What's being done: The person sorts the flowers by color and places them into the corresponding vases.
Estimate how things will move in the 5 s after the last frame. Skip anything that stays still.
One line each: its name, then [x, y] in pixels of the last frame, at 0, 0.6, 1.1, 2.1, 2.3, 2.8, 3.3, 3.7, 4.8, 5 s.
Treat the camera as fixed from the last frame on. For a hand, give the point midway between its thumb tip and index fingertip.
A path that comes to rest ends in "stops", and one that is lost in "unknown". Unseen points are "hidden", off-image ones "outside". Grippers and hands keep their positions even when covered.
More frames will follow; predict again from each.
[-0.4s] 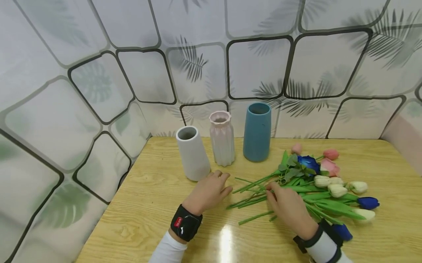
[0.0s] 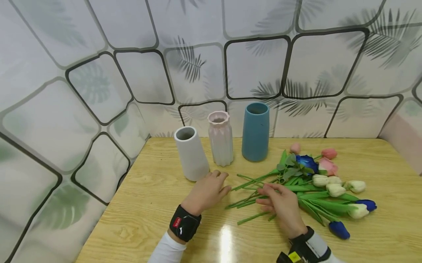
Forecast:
blue tulip: [310, 210] [314, 211] [317, 205] [313, 201] [313, 199] [318, 188] [305, 188] [294, 171] [229, 123] [209, 121]
left hand: [229, 181] [231, 182] [227, 172] [214, 188] [205, 188] [182, 164] [189, 157] stops
right hand: [263, 185] [266, 195] [280, 173] [275, 179] [276, 179] [280, 178] [257, 179] [246, 168] [192, 127] [183, 127]

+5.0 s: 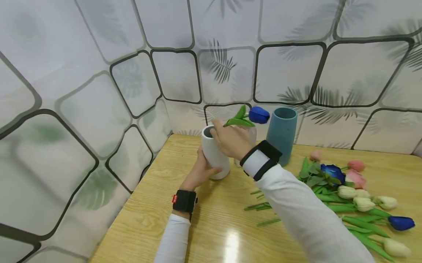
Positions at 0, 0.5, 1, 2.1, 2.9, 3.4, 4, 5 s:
blue tulip: [236, 122] [219, 123] stops
white tulip: [362, 235] [362, 235] [362, 235] [362, 235] [362, 235] [370, 230] [374, 227] [350, 213]
right hand: [211, 126] [208, 140] [214, 148] [271, 184] [288, 205] [289, 204] [293, 210] [290, 184]

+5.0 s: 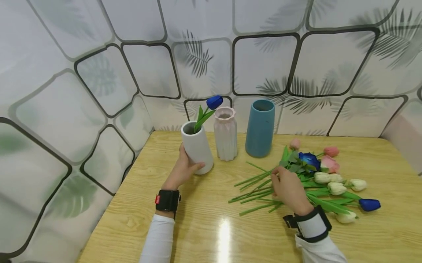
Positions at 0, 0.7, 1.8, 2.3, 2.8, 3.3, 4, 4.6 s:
white tulip: [320, 202] [312, 203] [305, 205] [309, 212] [314, 209] [319, 204] [324, 196] [325, 202]
right hand: [270, 175] [272, 172] [264, 189] [265, 188] [271, 182] [284, 176] [291, 176] [282, 171]

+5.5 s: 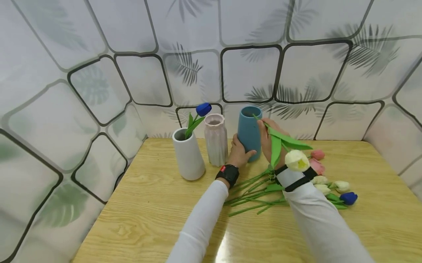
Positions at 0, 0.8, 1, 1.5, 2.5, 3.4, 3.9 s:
white tulip: [278, 140] [270, 102] [266, 108] [259, 109] stops
blue rose: [285, 170] [285, 170] [285, 170] [285, 170] [290, 167] [296, 166] [292, 162]
left hand: [244, 141] [245, 141] [245, 141] [244, 141] [246, 160] [233, 160] [203, 162]
right hand: [258, 121] [259, 109] [258, 111] [258, 142] [269, 173] [266, 169] [272, 164]

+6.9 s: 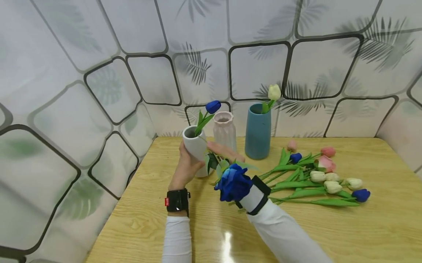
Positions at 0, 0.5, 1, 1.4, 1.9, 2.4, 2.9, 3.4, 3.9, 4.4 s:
blue rose: hidden [211, 156] [201, 135] [196, 133] [200, 132] stops
left hand: [194, 150] [193, 150] [195, 149] [196, 148] [195, 149] [194, 150] [195, 163] [203, 169] [204, 171] [193, 167]

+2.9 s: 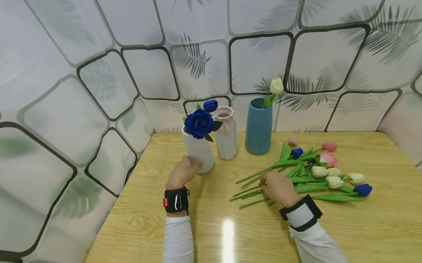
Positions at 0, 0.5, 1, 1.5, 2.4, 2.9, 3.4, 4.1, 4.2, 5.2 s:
blue tulip: [284, 163] [283, 163] [284, 163] [283, 160] [281, 159] [284, 144] [271, 147] [213, 123] [210, 121] [194, 119]
left hand: [195, 160] [203, 166] [204, 168] [193, 164] [192, 149] stops
right hand: [261, 185] [256, 175] [259, 171] [270, 162] [266, 163] [254, 154] [235, 142] [201, 128] [200, 128] [195, 126]

